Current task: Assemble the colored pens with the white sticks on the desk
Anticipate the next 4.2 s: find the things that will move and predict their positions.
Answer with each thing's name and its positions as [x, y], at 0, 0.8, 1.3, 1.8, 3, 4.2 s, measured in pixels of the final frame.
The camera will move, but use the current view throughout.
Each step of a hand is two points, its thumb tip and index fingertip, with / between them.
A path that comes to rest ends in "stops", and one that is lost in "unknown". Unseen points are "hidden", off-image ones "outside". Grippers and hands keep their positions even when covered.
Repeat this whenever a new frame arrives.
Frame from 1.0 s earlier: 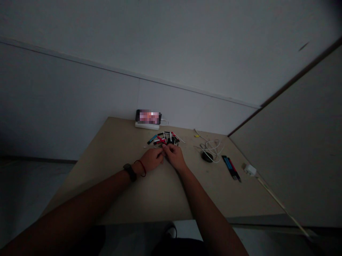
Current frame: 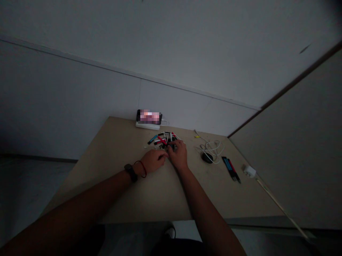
red pen barrel: [162, 140] [162, 140] [166, 139] [165, 136] [150, 138] [154, 140]
left hand: [164, 158]/[168, 161] [164, 159]/[168, 161] [164, 158]/[169, 159] [161, 143]/[162, 142] [153, 136]/[156, 144] [156, 137]/[156, 144]
right hand: [170, 147]/[168, 145] [167, 148]/[167, 147] [170, 145]/[169, 144] [170, 142]/[169, 142] [173, 142]/[171, 146] [157, 153]/[157, 154]

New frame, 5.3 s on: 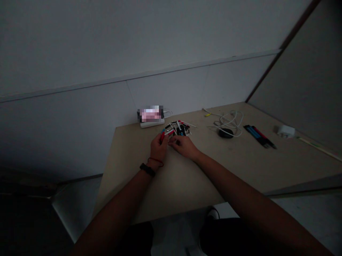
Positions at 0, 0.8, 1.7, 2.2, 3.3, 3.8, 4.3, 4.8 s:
red pen barrel: [162, 138] [169, 134] [170, 136] [162, 134] [153, 137] [155, 139] [158, 142] [154, 141]
left hand: [167, 135]/[166, 142] [171, 136]/[172, 141] [174, 138]/[176, 141] [161, 132]/[167, 138] [151, 133]/[160, 141] unknown
right hand: [170, 144]/[169, 145] [176, 131]/[176, 132] [172, 136]/[171, 137] [197, 118]/[191, 126] [195, 137]/[194, 137] [194, 139]/[192, 138] [190, 137]/[189, 137] [170, 138]/[170, 137]

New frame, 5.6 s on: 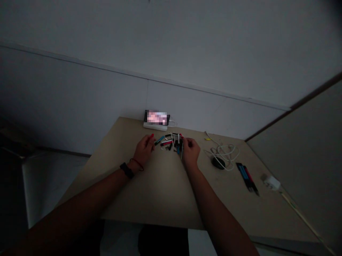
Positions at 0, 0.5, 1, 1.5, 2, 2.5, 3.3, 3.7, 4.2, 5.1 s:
red pen barrel: [151, 138] [156, 145] [155, 144] [155, 143] [156, 144] [152, 141] [156, 145] stops
left hand: [154, 137]/[154, 143] [160, 145]/[160, 145] [161, 146]/[160, 144] [161, 145]/[161, 144] [163, 145]/[162, 145] [157, 141]/[157, 141] [161, 146]/[162, 145] [163, 149]/[164, 148] stops
right hand: [184, 139]/[182, 141] [175, 142]/[174, 143] [173, 149]/[172, 148] [173, 150]/[172, 150] [169, 150]/[170, 151] [178, 143]/[177, 147] [189, 145]/[187, 142] [187, 146]/[185, 143] [188, 146]/[186, 142] [185, 145]/[185, 145]

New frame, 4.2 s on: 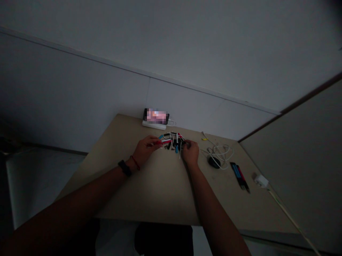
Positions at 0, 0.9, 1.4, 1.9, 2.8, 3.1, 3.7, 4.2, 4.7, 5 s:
red pen barrel: [156, 144] [156, 145] [158, 144] [162, 152] [162, 150] [161, 149] stops
white refill stick: [180, 151] [180, 151] [180, 151] [180, 151] [180, 151] [180, 151] [184, 151] [183, 151] [184, 146] [176, 145]
left hand: [162, 146]/[162, 145] [164, 147]/[163, 147] [163, 146]/[164, 146] [166, 154]/[168, 154] [166, 153]/[166, 153] [166, 152]/[166, 152] [165, 151]/[166, 151] stops
right hand: [186, 146]/[184, 142] [183, 145]/[183, 145] [179, 143]/[178, 142] [170, 149]/[170, 148] [176, 151]/[181, 154] [177, 152]/[179, 154] [185, 156]/[184, 156] [186, 155]/[185, 157] [186, 152]/[185, 153] [174, 147]/[175, 150]

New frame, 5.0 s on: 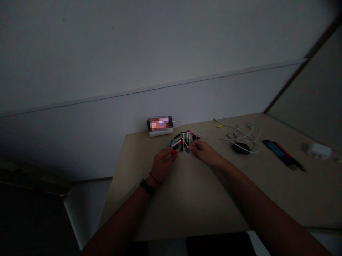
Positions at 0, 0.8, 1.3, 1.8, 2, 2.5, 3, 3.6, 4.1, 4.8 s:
white refill stick: [187, 146] [179, 159] [177, 160] [181, 151] [181, 151] [185, 146] [183, 147] stops
right hand: [187, 148]/[190, 151] [177, 158]/[182, 161] [176, 162]/[178, 164] [178, 155]/[182, 158] [178, 155]/[182, 158] [181, 148]/[185, 150] [180, 150]/[183, 152] [179, 152]/[183, 153] [180, 154]/[183, 154] [180, 155]/[182, 155]

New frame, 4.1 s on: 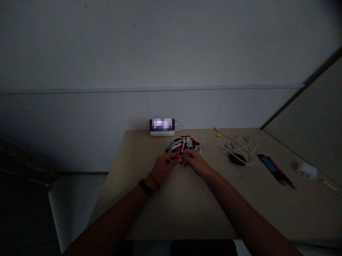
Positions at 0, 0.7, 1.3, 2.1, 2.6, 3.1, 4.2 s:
white refill stick: [183, 148] [183, 148] [182, 148] [191, 144] [194, 143] [192, 145] [189, 148]
right hand: [179, 157]/[182, 158] [180, 158]/[182, 158] [180, 159]/[181, 159] [187, 146]/[189, 151] [189, 147]/[189, 152] [185, 151]/[185, 153] [183, 152]/[183, 155]

